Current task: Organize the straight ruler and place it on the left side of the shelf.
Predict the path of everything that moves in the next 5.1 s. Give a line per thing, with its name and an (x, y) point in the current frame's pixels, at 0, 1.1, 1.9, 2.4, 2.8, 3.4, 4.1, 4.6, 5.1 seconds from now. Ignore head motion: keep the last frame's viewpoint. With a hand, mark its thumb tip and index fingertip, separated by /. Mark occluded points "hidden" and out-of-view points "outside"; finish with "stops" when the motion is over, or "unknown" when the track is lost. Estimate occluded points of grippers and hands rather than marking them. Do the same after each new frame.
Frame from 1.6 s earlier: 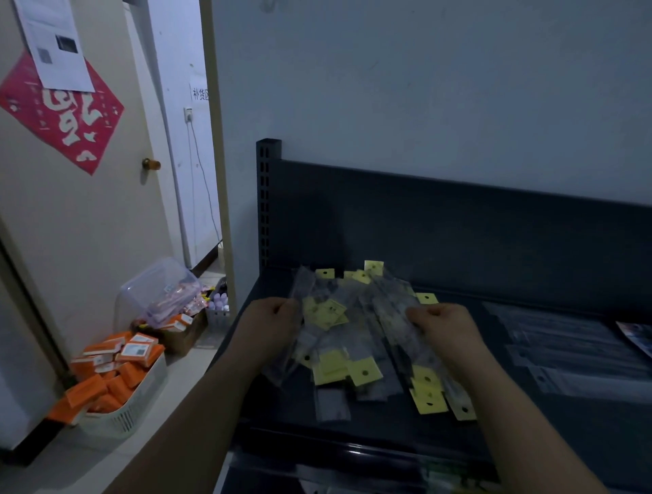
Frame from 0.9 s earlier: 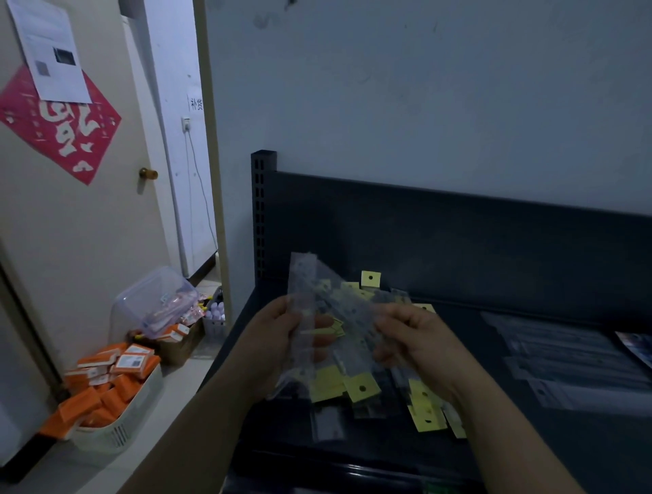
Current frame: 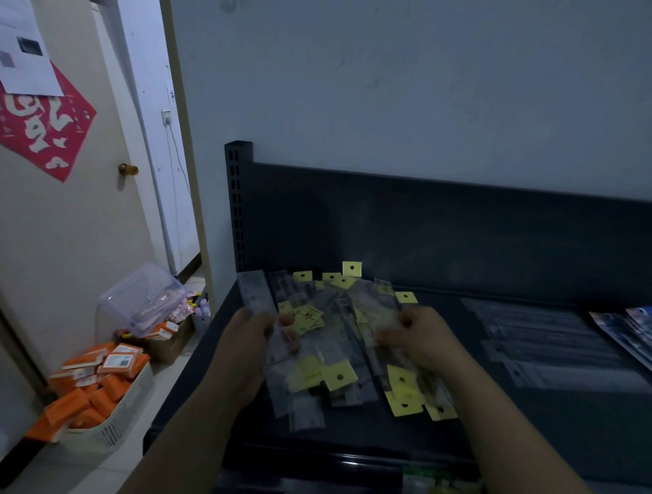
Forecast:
bunch of rulers in clear sleeves: (268, 341) (258, 330) (268, 326) (262, 322) (251, 344) (246, 334) (259, 334) (258, 339) (267, 354)
left hand: (274, 319)/(282, 312) (254, 304)/(269, 297) (268, 291)/(281, 291) (266, 293)/(270, 286) (255, 318)/(264, 316) (243, 306)/(249, 298) (262, 304)/(269, 296) (277, 296)/(289, 308) (297, 328)/(300, 312)
right hand: (381, 334)/(395, 342) (339, 350)/(359, 350) (394, 310)/(394, 313) (350, 318)/(345, 324) (314, 344)/(340, 346) (298, 354)/(336, 322) (358, 307)/(362, 322) (365, 315)/(357, 299) (311, 291)/(312, 285)

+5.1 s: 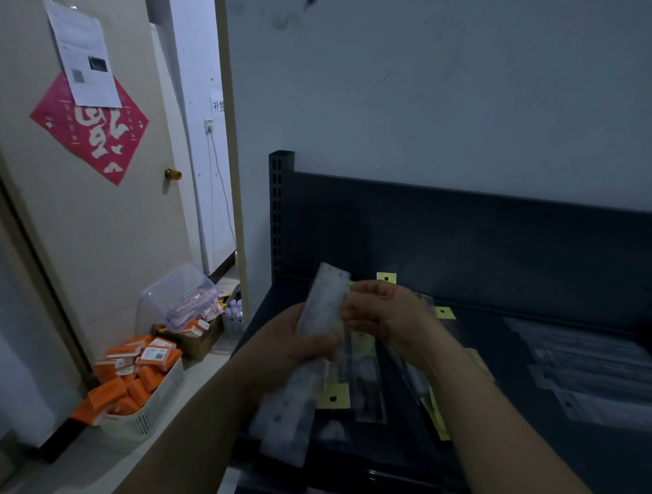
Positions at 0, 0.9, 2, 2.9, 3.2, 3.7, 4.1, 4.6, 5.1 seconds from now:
bunch of rulers in clear sleeves: (305, 362) (269, 344) (272, 351) (297, 376) (308, 372) (371, 376) (530, 380) outside outside
left hand: (336, 338)/(339, 323) (287, 319)/(290, 312) (289, 323)/(293, 310) (333, 337)/(345, 338) (328, 349)/(355, 326) (377, 380)/(401, 359) (482, 363)/(473, 353) (625, 433)/(610, 402) (640, 417)/(610, 376)
right hand: (349, 301)/(350, 295) (333, 338)/(354, 339) (351, 328)/(370, 337) (365, 349)/(367, 318) (376, 320)/(395, 278) (435, 347)/(430, 313) (591, 393)/(588, 365) outside outside/(651, 386)

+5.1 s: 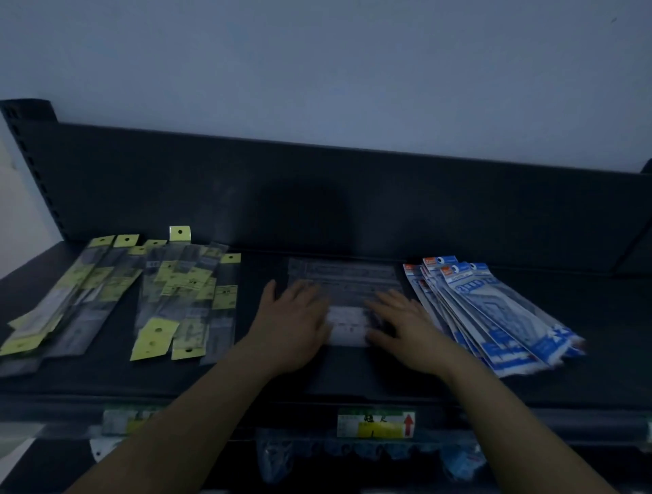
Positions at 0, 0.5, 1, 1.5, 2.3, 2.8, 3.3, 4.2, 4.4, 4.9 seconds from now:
bunch of rulers in clear sleeves: (348, 326) (348, 341) (352, 343) (351, 343) (348, 339) (346, 339) (353, 339) (345, 328) (344, 331) (346, 320)
left hand: (330, 318)/(330, 291) (318, 357)/(317, 314) (318, 307)/(322, 286) (334, 333)/(322, 301) (325, 322)/(307, 285) (326, 312)/(297, 269) (333, 351)/(304, 281) (329, 336)/(298, 277) (329, 335)/(306, 295) (326, 316)/(305, 287)
right hand: (367, 329)/(362, 295) (380, 357)/(372, 319) (402, 301)/(388, 289) (389, 338)/(391, 311) (377, 320)/(388, 286) (385, 303)/(381, 282) (387, 371)/(400, 304) (384, 348)/(390, 293) (383, 350)/(387, 315) (386, 347)/(384, 307)

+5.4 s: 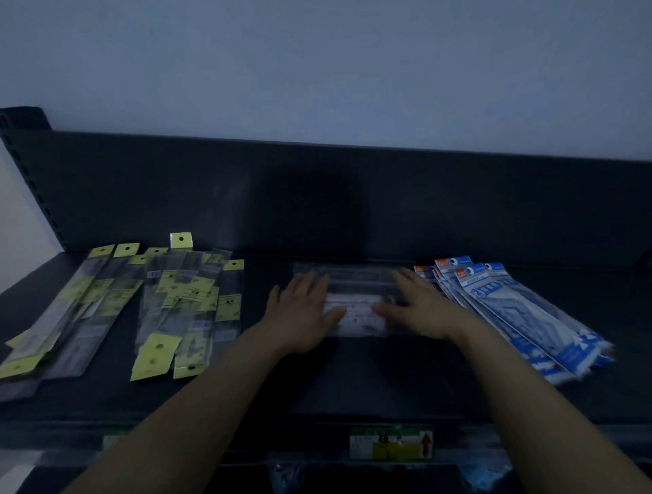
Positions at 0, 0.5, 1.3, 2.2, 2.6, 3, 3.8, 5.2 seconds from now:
bunch of rulers in clear sleeves: (354, 315) (353, 327) (352, 333) (382, 336) stops
bunch of yellow-tagged rulers: (59, 309) (59, 309) (59, 309) (59, 309) (52, 309) outside outside outside
left hand: (342, 308)/(325, 271) (338, 355)/(328, 309) (330, 324)/(314, 290) (170, 290)/(170, 276) (71, 308)/(52, 317) (4, 297)/(1, 310) outside outside
right hand: (373, 308)/(388, 269) (371, 351)/(385, 308) (376, 318)/(391, 288) (261, 303)/(275, 285) (108, 290)/(128, 278) (46, 296)/(87, 291) (49, 313)/(81, 305) (134, 248)/(139, 235)

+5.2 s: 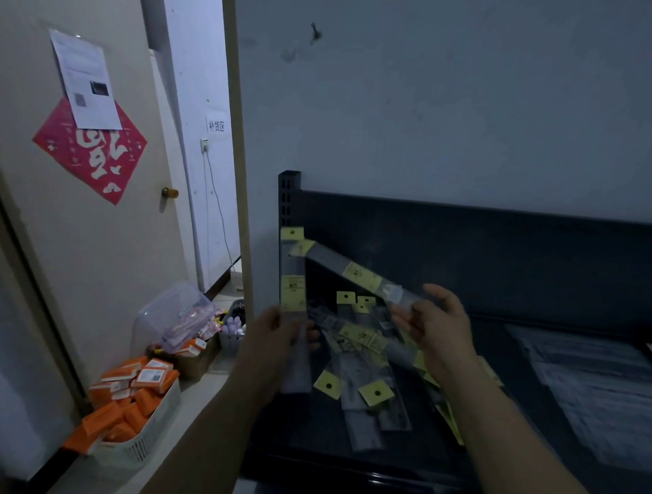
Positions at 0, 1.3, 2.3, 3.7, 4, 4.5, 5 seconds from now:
bunch of yellow-tagged rulers: (294, 309) (283, 315) (298, 303) (277, 333) (315, 344) (299, 346) (302, 332)
left hand: (299, 320)/(307, 317) (293, 307)/(299, 304) (323, 300)/(320, 306) (284, 301)/(299, 320) (341, 319)/(344, 347) (314, 340)/(316, 337) (320, 322)/(321, 319)
right hand: (414, 304)/(417, 291) (383, 355)/(388, 348) (423, 310)/(424, 311) (423, 324)/(422, 325) (412, 330)/(418, 330) (339, 358)/(374, 355) (387, 324)/(381, 332)

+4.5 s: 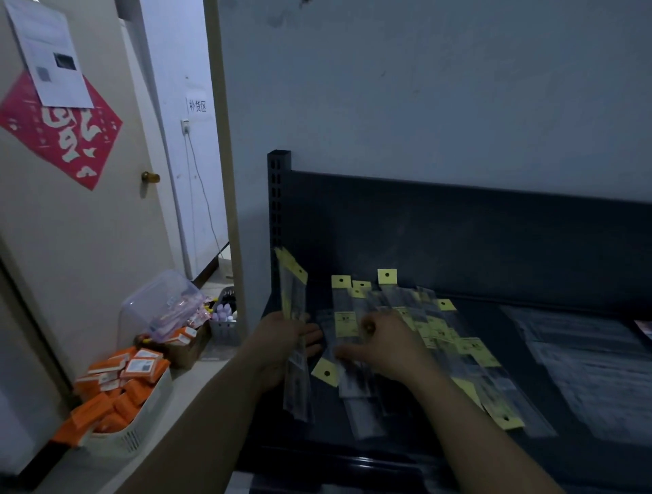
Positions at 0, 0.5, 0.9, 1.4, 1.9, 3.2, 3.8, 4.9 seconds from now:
bunch of yellow-tagged rulers: (294, 334) (297, 320) (296, 322) (294, 345) (296, 341) (330, 332) (326, 337) (332, 341)
left hand: (310, 328)/(312, 324) (315, 308)/(316, 306) (313, 304)/(323, 306) (317, 322)/(320, 328) (321, 321)/(323, 325) (353, 307)/(360, 315) (343, 314)/(356, 317) (350, 324)/(358, 322)
right hand: (336, 345)/(372, 341) (384, 309)/(379, 317) (364, 320)/(354, 329) (388, 336)/(397, 358) (379, 364)/(397, 358) (371, 326)/(363, 345) (419, 342)/(428, 336) (442, 325)/(445, 348)

